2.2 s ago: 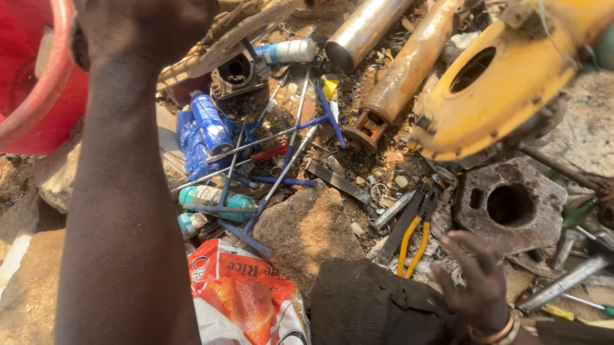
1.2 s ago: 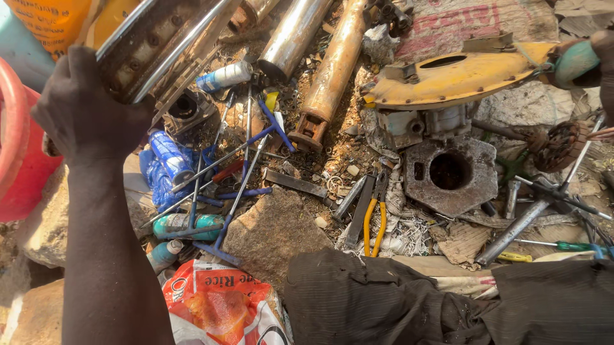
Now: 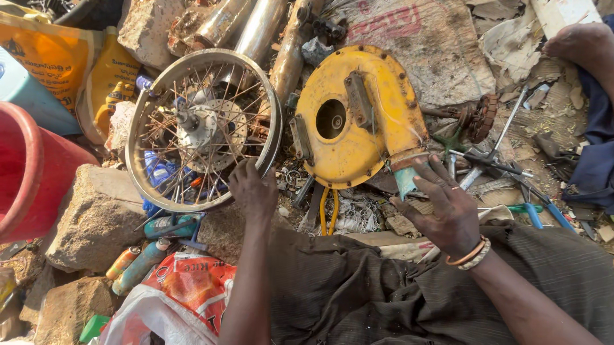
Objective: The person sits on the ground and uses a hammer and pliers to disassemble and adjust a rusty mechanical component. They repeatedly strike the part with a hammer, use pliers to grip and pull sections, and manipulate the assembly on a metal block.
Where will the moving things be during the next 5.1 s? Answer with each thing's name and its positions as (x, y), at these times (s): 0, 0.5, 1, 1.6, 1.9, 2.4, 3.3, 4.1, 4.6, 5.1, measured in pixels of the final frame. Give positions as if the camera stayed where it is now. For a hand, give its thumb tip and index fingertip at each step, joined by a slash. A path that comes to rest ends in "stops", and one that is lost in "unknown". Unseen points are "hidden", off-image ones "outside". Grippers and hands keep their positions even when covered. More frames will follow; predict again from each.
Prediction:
yellow blower housing: (360, 117) (354, 122) (356, 133) (352, 158) (357, 159) (358, 157) (367, 157) (448, 23) (472, 37) (399, 39)
left hand: (275, 171)/(255, 159) (356, 170)/(331, 144) (359, 184)/(336, 156) (399, 148)/(364, 116) (401, 157)/(376, 129) (309, 170)/(287, 165) (294, 166)/(299, 157) (285, 130)/(274, 120) (280, 134)/(269, 121) (295, 129)/(273, 120)
right hand: (397, 203)/(417, 183) (401, 217)/(416, 196) (403, 235)/(412, 216) (409, 230)/(408, 196) (409, 241)/(414, 205) (410, 206)/(437, 173) (402, 157)/(413, 144) (470, 18)/(499, 13) (515, 50)/(555, 25) (336, 34)/(338, 12)

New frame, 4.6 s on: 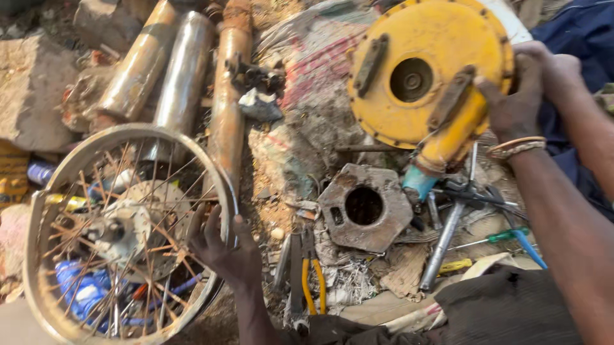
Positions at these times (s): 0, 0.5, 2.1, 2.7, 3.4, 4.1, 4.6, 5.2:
rusty spoked wheel: (131, 238) (131, 233) (124, 229) (121, 234) (120, 235) (119, 239) (117, 241) (131, 234)
dark metal cylinder assembly: (256, 77) (255, 73) (275, 82) (307, 157) (322, 173) (316, 175) stops
grey metal fitting with brown shaft: (260, 104) (260, 104) (260, 104) (260, 104) (260, 104) (267, 102) (310, 113) (337, 132)
left hand: (236, 219)/(220, 208) (254, 207)/(223, 201) (258, 205)/(226, 197) (257, 204)/(228, 195) (256, 202)/(229, 194) stops
right hand: (473, 81)/(508, 53) (275, 79)/(271, 54) (262, 58)/(270, 46) (304, 139)/(305, 129) (311, 161)/(327, 145) (268, 102)/(277, 86) (341, 140)/(350, 129) (390, 283)/(388, 264)

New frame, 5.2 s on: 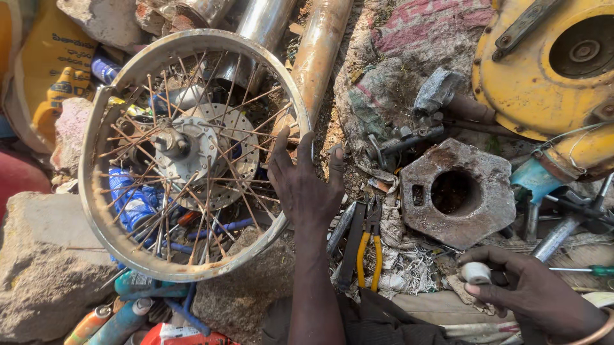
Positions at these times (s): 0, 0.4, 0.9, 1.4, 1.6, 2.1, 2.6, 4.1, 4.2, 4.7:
small whitish metal component: (476, 273) (527, 220) (557, 230) (509, 212) (495, 217) (514, 229) (436, 222) (401, 169) stops
yellow-handled pliers: (370, 244) (370, 244) (355, 223) (397, 231) (381, 223) (397, 242) stops
steel-handled hammer: (558, 238) (558, 238) (558, 238) (558, 238) (558, 238) (558, 238) (546, 242) (575, 267) (565, 276) (534, 231)
left hand: (341, 150)/(309, 136) (366, 181)/(358, 184) (356, 236)/(346, 236) (406, 256)/(395, 234) (396, 238)/(375, 224) (431, 223)/(420, 207) (423, 227)/(429, 209) (406, 173)/(402, 151) (409, 176)/(407, 157) (411, 175)/(404, 151)
right hand: (466, 286)/(461, 264) (533, 242)/(521, 205) (580, 241)/(550, 204) (527, 223)/(509, 191) (510, 231)/(494, 202) (494, 233)/(508, 228) (543, 216)/(550, 216) (532, 261)/(537, 259) (527, 260)/(529, 261) (509, 227)/(505, 233)

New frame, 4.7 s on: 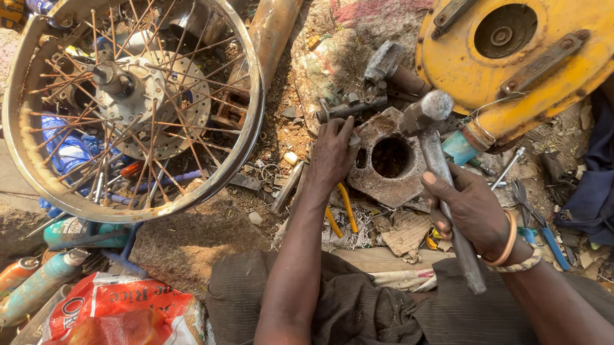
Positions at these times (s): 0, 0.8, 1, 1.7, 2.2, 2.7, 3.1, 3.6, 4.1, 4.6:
small whitish metal component: (353, 140) (372, 136) (373, 136) (373, 135) (375, 134) (375, 131) (372, 131) (345, 121) hidden hidden
steel-handled hammer: (443, 177) (428, 146) (419, 159) (473, 139) (476, 160) (404, 155) (402, 156) (449, 199) (381, 232) (345, 264)
left hand: (358, 144)/(353, 120) (379, 153)/(356, 105) (380, 152)/(356, 105) (381, 149)/(354, 103) (382, 152)/(356, 104) (381, 150)/(361, 103) (379, 149)/(356, 103) (357, 123)/(344, 113) (405, 109)/(412, 108) (394, 126)/(390, 120)
right hand: (428, 180)/(426, 187) (424, 170)/(425, 182) (405, 168)/(416, 177) (448, 167)/(448, 163) (436, 169)/(438, 149) (410, 158)/(423, 168) (403, 163)/(417, 168) (435, 197)/(441, 216) (361, 235)/(370, 243) (329, 227)/(335, 241)

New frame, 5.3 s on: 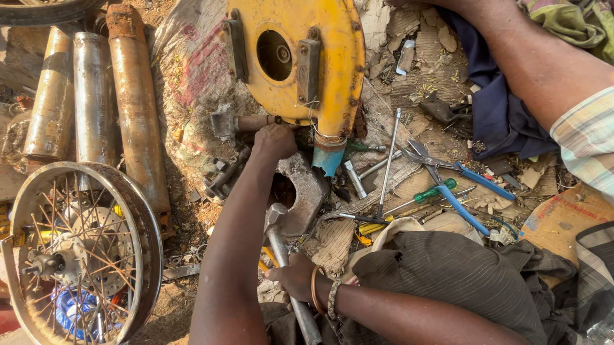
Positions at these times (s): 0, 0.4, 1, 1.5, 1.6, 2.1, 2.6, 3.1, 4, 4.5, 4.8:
small whitish metal component: hidden hidden hidden hidden hidden hidden (233, 340) (288, 236) (256, 208) (249, 210) (250, 211)
yellow-handled pliers: (268, 257) (268, 257) (268, 257) (268, 257) (268, 257) (268, 257) (268, 257) (268, 257) (258, 242) (241, 252) (241, 268)
steel-handled hammer: (286, 264) (288, 250) (313, 286) (291, 239) (293, 235) (330, 232) (328, 272) (327, 299) stops
flat steel chisel: (234, 264) (234, 264) (234, 264) (234, 264) (234, 264) (234, 264) (234, 264) (234, 264) (234, 264) (234, 264) (233, 241)
left hand: (286, 141)/(286, 138) (256, 177)/(252, 173) (295, 125)/(279, 124) (192, 266)/(200, 263) outside outside (222, 325)/(218, 293) (294, 219)/(292, 212) (268, 207)/(264, 199) (250, 210)/(240, 200) (245, 244)/(249, 244)
right hand: (269, 274)/(282, 281) (276, 262)/(286, 260) (278, 261)/(289, 263) (278, 251)/(294, 254) (280, 241)/(293, 244) (310, 222)/(324, 222) (327, 280)/(342, 275) (288, 249)/(288, 217) (275, 210)/(259, 194) (270, 212)/(254, 189) (286, 224)/(284, 207)

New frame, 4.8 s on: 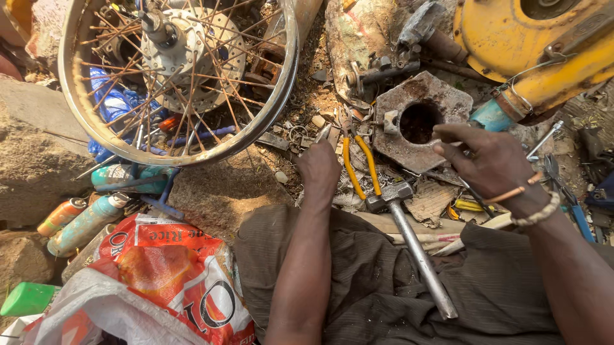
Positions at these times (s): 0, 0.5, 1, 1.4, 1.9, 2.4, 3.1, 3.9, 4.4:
steel-handled hammer: (411, 240) (411, 240) (411, 240) (411, 240) (411, 240) (413, 241) (422, 243) (513, 126) (517, 124)
flat steel chisel: (331, 142) (337, 154) (390, 162) (388, 157) (386, 75) (387, 96) (391, 99) (406, 100) (414, 96)
left hand: (322, 154)/(322, 156) (338, 154)/(328, 137) (373, 144)/(380, 140) (375, 141)/(380, 135) (392, 82)/(385, 72) (395, 106)/(395, 96) (399, 109)/(399, 98) (413, 111)/(416, 98) (418, 108)/(420, 96)
right hand: (439, 153)/(439, 137) (445, 221)/(445, 206) (419, 196)/(409, 175) (420, 191)/(410, 175) (413, 200)/(414, 196) (388, 234)/(406, 211) (402, 223)/(404, 219) (515, 147)/(541, 105) (532, 145)/(538, 121)

